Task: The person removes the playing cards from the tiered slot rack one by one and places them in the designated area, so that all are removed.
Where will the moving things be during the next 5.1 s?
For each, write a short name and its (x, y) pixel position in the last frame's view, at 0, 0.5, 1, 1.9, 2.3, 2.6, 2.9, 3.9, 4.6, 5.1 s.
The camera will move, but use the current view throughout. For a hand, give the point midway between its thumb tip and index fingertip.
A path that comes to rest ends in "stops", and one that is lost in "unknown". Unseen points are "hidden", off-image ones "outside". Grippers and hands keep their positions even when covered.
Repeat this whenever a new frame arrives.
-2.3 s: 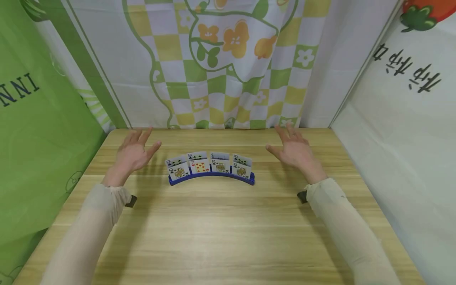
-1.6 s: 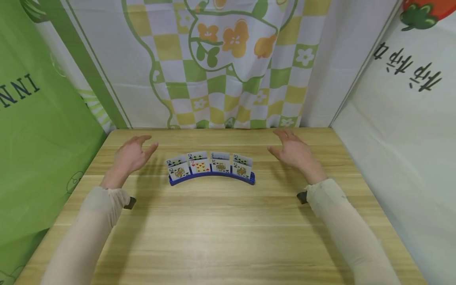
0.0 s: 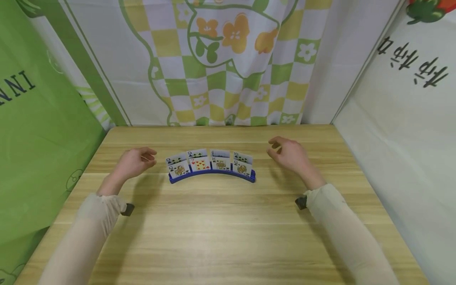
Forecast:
left hand: (160, 157) (161, 160) (163, 164) (164, 168) (167, 171) (168, 172) (170, 175) (173, 177) stops
right hand: (271, 146) (270, 148) (269, 152) (266, 158) (264, 161) (263, 163) (261, 164) (256, 167) stops

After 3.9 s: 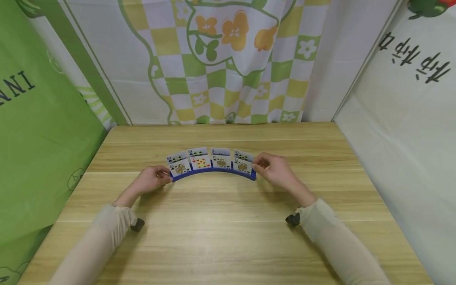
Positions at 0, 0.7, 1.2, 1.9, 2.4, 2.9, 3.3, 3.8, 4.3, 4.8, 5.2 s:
queen of clubs playing card: (242, 167) (242, 167) (242, 167) (247, 166) (251, 168) (258, 168) (262, 165) (267, 159) (268, 151) (268, 147) (267, 146)
right hand: (256, 165) (254, 167) (254, 166) (258, 162) (262, 161) (268, 159) (273, 157) (280, 150) (280, 142) (279, 138) (277, 137)

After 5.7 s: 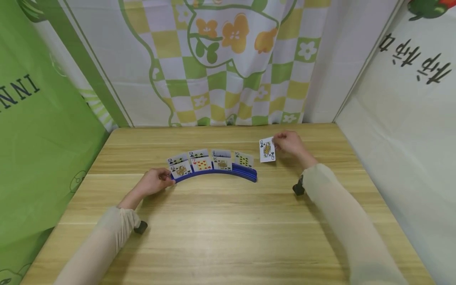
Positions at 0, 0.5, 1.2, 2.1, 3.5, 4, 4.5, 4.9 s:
right hand: (276, 139) (278, 146) (280, 149) (276, 147) (269, 149) (265, 154) (261, 157) (257, 158)

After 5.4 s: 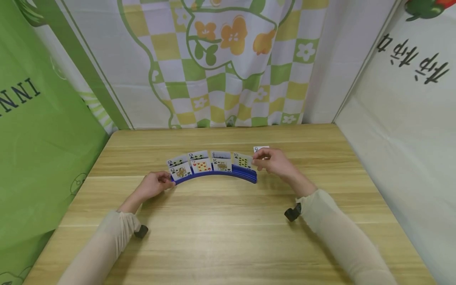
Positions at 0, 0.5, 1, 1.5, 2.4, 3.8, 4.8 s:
ten of spades playing card: (243, 162) (243, 161) (246, 159) (251, 157) (259, 152) (277, 147) (281, 151)
right hand: (255, 160) (254, 159) (258, 152) (262, 148) (270, 143) (287, 137) (290, 141)

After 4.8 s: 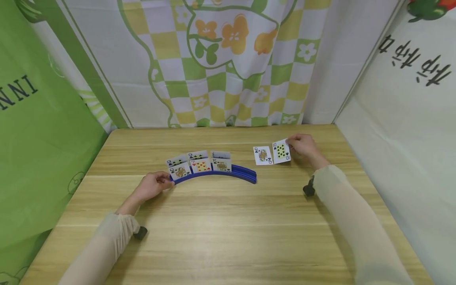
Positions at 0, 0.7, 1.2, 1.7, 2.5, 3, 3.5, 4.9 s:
right hand: (290, 141) (292, 149) (292, 148) (288, 146) (282, 146) (276, 149) (271, 150) (257, 155)

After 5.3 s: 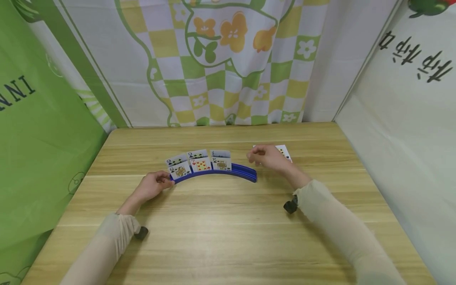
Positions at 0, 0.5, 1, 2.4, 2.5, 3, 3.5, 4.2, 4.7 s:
king of spades playing card: (222, 165) (222, 165) (222, 165) (222, 165) (222, 165) (222, 165) (223, 163) (234, 169) (241, 168)
right hand: (251, 156) (248, 157) (245, 160) (236, 161) (235, 161) (233, 162) (235, 159) (240, 158) (247, 156)

